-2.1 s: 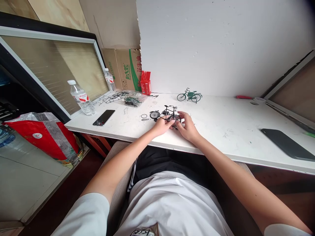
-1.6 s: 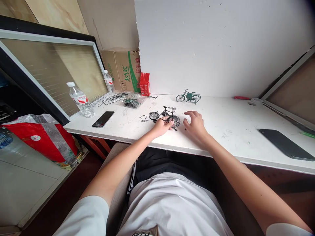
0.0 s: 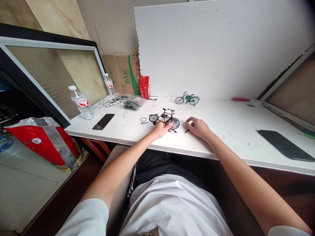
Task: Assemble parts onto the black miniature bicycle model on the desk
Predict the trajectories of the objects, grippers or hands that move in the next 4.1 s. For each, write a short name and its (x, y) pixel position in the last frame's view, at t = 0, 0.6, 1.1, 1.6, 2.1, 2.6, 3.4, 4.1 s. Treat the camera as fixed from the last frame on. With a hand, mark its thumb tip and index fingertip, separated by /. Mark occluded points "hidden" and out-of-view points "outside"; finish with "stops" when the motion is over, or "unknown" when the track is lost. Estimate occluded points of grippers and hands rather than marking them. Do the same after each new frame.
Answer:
black miniature bicycle model: (169, 119) (168, 118) (166, 118) (166, 117) (154, 113) (150, 112) (139, 109) (139, 109)
small black screwdriver: (188, 130) (187, 127) stops
left hand: (174, 123)/(172, 124) (175, 123)/(172, 123) (174, 122)/(171, 124) (173, 121)/(171, 122) (161, 114)/(161, 116) (158, 111)/(156, 114) (145, 110)/(144, 112) (145, 111)/(145, 112)
right hand: (186, 123)/(187, 123) (182, 130)/(180, 129) (184, 126)/(181, 128) (187, 124)/(182, 124) (186, 123)/(182, 124) (187, 124)/(183, 122) (183, 123)/(182, 124) (183, 125)/(181, 126)

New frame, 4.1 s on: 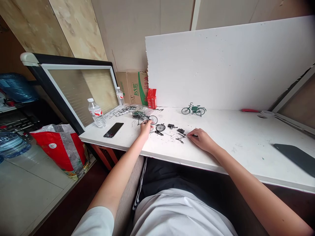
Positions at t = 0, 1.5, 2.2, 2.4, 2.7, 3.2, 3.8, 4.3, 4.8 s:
black miniature bicycle model: (146, 119) (145, 120) (147, 119) (147, 120) (147, 120) (151, 120) (160, 121) (170, 128) (171, 128)
left hand: (152, 121)/(151, 122) (151, 121)/(151, 124) (153, 119)/(152, 121) (153, 120)/(152, 122) (154, 120)/(152, 122) (156, 120)/(154, 122) (168, 123)/(166, 125) (177, 130)/(175, 132) (180, 132)/(176, 133)
right hand: (189, 136)/(187, 137) (159, 134)/(159, 136) (161, 138)/(160, 141) (164, 140)/(161, 142) (164, 140)/(159, 141) (159, 140)/(161, 142) (175, 133)/(176, 136) (182, 131)/(181, 133) (182, 132)/(180, 133)

